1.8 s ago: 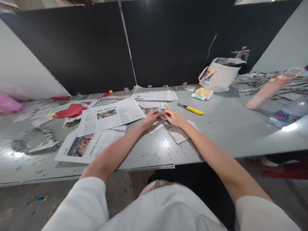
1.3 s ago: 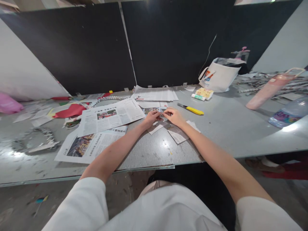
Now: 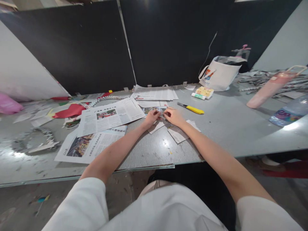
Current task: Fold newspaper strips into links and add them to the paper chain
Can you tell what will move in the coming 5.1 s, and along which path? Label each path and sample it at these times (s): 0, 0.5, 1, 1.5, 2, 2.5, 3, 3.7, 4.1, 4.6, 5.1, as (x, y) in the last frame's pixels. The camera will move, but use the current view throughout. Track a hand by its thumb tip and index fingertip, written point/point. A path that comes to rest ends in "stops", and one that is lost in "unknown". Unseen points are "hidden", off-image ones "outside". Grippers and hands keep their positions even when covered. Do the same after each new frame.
right hand: (163, 114)/(165, 117) (163, 114)/(165, 117) (162, 113)/(166, 118) (162, 112)/(164, 117) (161, 113)/(163, 114) (162, 114)/(160, 111) (162, 113)/(162, 112) stops

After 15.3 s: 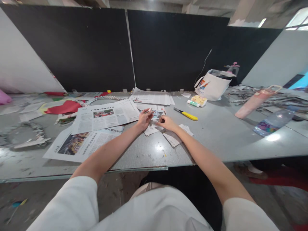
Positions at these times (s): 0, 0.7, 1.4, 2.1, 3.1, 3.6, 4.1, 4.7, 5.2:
newspaper strip: (153, 128) (161, 118) (161, 114) (161, 116) (161, 114) (162, 113) (162, 113) (165, 115) (162, 119)
left hand: (153, 111)/(149, 110) (152, 112)/(150, 110) (158, 114)/(156, 114) (154, 115)/(155, 118) (158, 114)/(157, 112) (158, 114)/(157, 112) (158, 113)/(158, 115) (157, 111)/(157, 114) (190, 156)/(195, 157)
right hand: (155, 123)/(160, 123) (168, 112)/(168, 112) (167, 109)/(169, 111) (169, 114)/(167, 114) (166, 109)/(165, 117) (165, 109)/(165, 117) (167, 108)/(167, 116) (162, 112)/(161, 113) unknown

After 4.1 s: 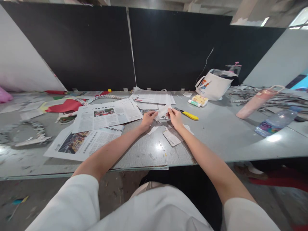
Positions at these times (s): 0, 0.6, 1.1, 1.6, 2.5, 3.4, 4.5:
newspaper strip: (163, 113) (166, 114) (163, 119) (160, 124) stops
left hand: (159, 112)/(159, 114) (158, 110)/(158, 113) (191, 156)/(196, 157) (177, 225)/(185, 225) (187, 213)/(188, 212) (187, 221)/(186, 220) unknown
right hand: (168, 107)/(168, 116) (163, 112)/(162, 113) unknown

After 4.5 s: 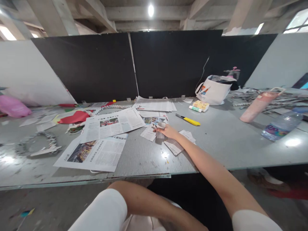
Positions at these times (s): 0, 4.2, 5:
newspaper strip: (161, 130) (162, 129) (163, 123)

